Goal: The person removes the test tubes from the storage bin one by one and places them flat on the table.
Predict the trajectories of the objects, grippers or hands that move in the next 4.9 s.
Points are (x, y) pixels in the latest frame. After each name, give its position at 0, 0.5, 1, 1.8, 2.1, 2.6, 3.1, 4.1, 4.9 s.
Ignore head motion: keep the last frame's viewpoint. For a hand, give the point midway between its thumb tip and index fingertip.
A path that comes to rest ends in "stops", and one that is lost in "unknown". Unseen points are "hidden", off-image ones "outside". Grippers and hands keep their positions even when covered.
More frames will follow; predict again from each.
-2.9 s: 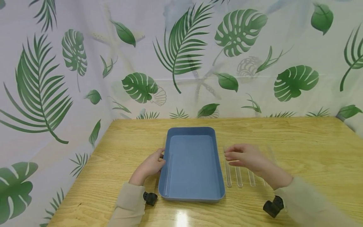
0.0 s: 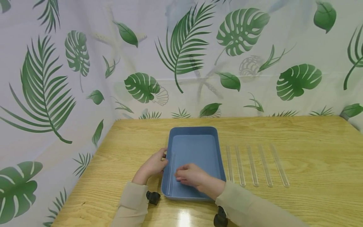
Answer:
clear glass test tube: (172, 174) (172, 174) (170, 174) (169, 174) (168, 174) (169, 174) (172, 169) (199, 157) (213, 155)
right hand: (182, 168) (180, 166) (179, 166) (175, 169) (176, 169) (176, 169) (178, 166) (203, 153) (216, 152)

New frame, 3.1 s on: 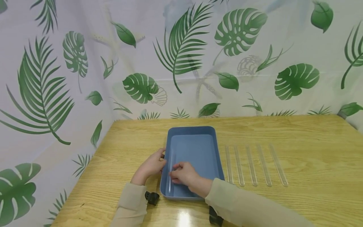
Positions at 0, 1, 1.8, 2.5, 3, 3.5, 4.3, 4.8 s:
clear glass test tube: (171, 169) (197, 157) (212, 155) (216, 154) (228, 154) (241, 154) (259, 154) (269, 155)
right hand: (177, 166) (202, 153) (214, 152) (217, 152) (229, 151) (241, 150) (258, 152) (268, 152)

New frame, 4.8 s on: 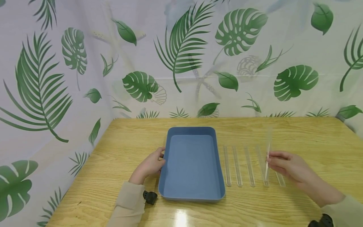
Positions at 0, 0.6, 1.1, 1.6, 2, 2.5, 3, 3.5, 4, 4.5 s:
clear glass test tube: (268, 155) (280, 155) (290, 155) (291, 157) (292, 161) (289, 162) (289, 163) stops
right hand: (267, 152) (279, 152) (286, 152) (285, 155) (287, 158) (286, 158) stops

